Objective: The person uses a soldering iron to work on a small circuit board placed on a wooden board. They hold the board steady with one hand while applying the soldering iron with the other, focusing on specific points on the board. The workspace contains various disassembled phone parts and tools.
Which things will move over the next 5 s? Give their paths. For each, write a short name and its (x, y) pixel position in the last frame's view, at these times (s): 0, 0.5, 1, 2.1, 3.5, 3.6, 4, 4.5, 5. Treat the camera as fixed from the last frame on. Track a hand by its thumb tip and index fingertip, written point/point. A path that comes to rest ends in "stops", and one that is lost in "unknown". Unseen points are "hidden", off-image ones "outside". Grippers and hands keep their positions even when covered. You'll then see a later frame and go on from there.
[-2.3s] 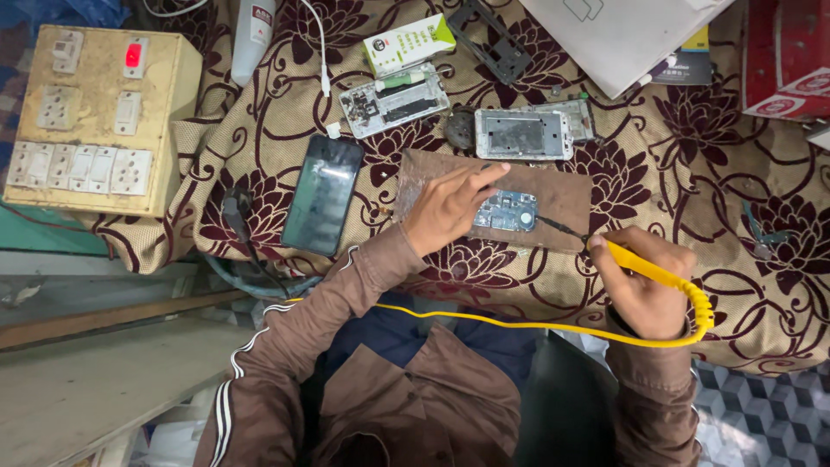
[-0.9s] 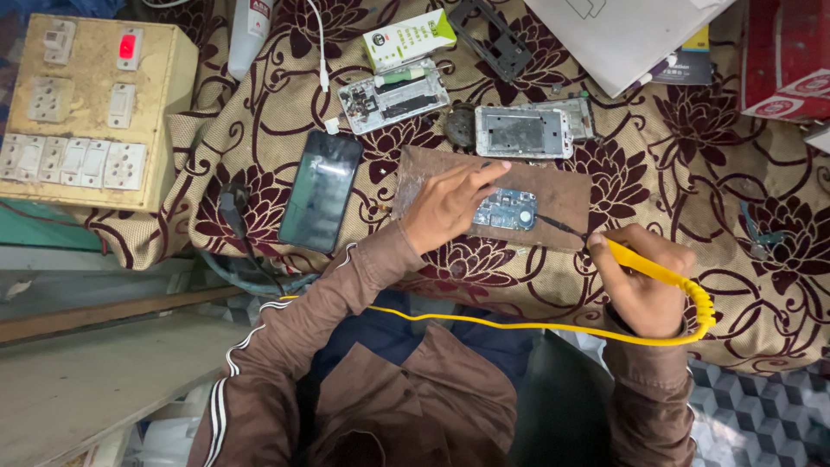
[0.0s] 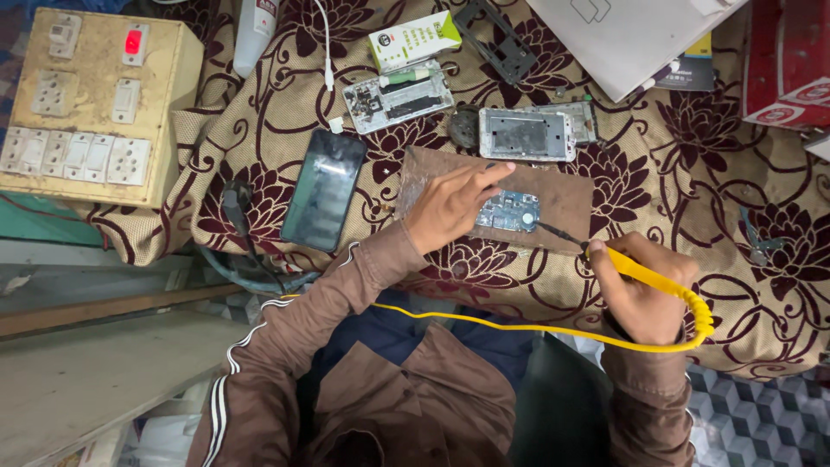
yellow soldering iron: (622, 263) (623, 262) (617, 262) (624, 269) (623, 274) (620, 274) (610, 277) (618, 272) (605, 274)
right hand: (593, 242)/(603, 254) (595, 240)/(604, 253) (591, 243)/(600, 253) (598, 257)/(605, 258) (593, 260)/(601, 267) (594, 263)/(602, 263) (581, 264)/(588, 265) (591, 253)/(597, 260) (579, 259)/(587, 267)

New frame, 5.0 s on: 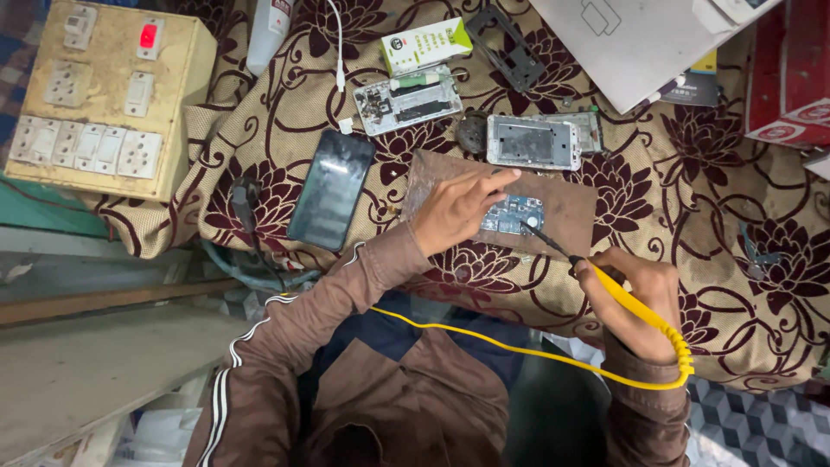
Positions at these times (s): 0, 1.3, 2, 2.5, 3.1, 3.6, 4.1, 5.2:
right hand: (580, 267)/(588, 275) (566, 260)/(571, 263) (575, 256)/(579, 263) (579, 253)/(582, 263) (576, 254)/(578, 264) (568, 264)/(575, 261) (577, 259)/(575, 252) (572, 262)/(575, 264)

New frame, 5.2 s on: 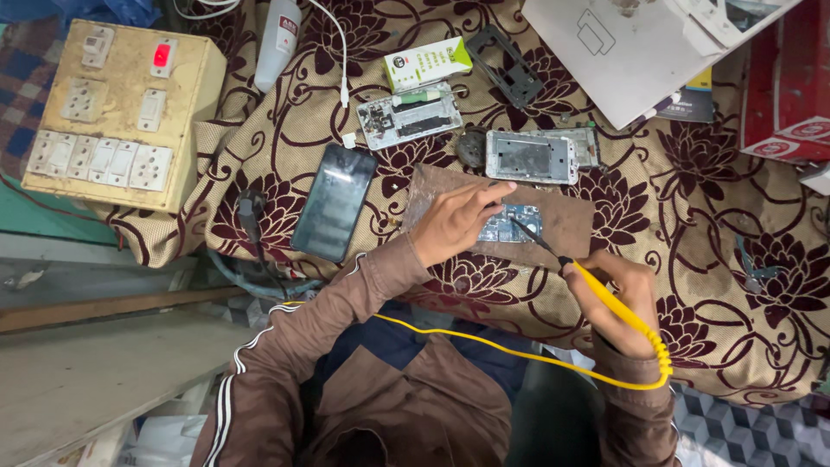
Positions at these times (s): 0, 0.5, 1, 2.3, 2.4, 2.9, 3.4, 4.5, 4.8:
yellow soldering iron: (593, 285) (594, 282) (581, 291) (566, 300) (569, 299) (576, 297) (576, 297) (595, 294) (623, 288)
right hand: (570, 274)/(574, 276) (571, 262)/(577, 272) (556, 274)/(565, 281) (544, 285)/(555, 291) (546, 282)/(557, 288) (554, 288)/(558, 282) (553, 287)/(560, 284) (574, 294)/(576, 272) (601, 290)/(606, 264)

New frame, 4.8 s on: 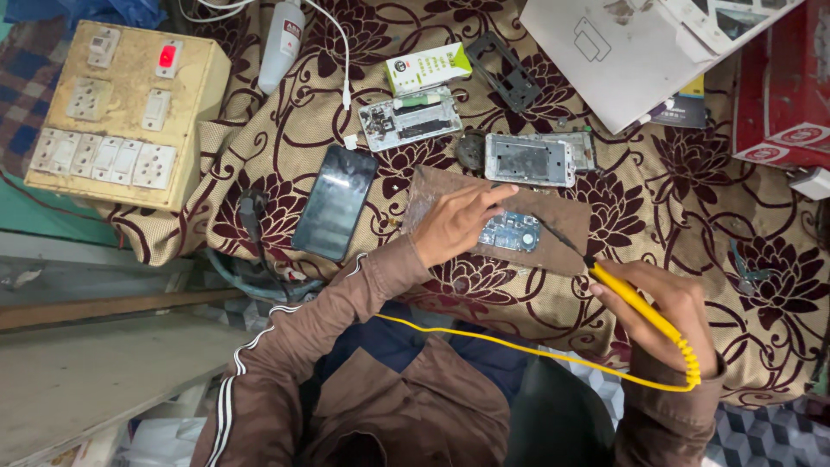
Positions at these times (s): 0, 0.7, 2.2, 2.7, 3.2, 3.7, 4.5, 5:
left hand: (493, 212)/(511, 180) (495, 209)/(503, 182) (493, 210)/(490, 184) (492, 211)/(511, 183) (492, 210)/(514, 185) (496, 211)/(512, 184) (495, 210)/(493, 185) (494, 212)/(511, 185)
right hand: (598, 291)/(603, 266) (593, 291)/(596, 261) (593, 289)/(596, 264) (599, 286)/(603, 261) (596, 289)/(597, 265) (593, 298)/(591, 274) (590, 274)/(594, 276) (591, 280)/(592, 276)

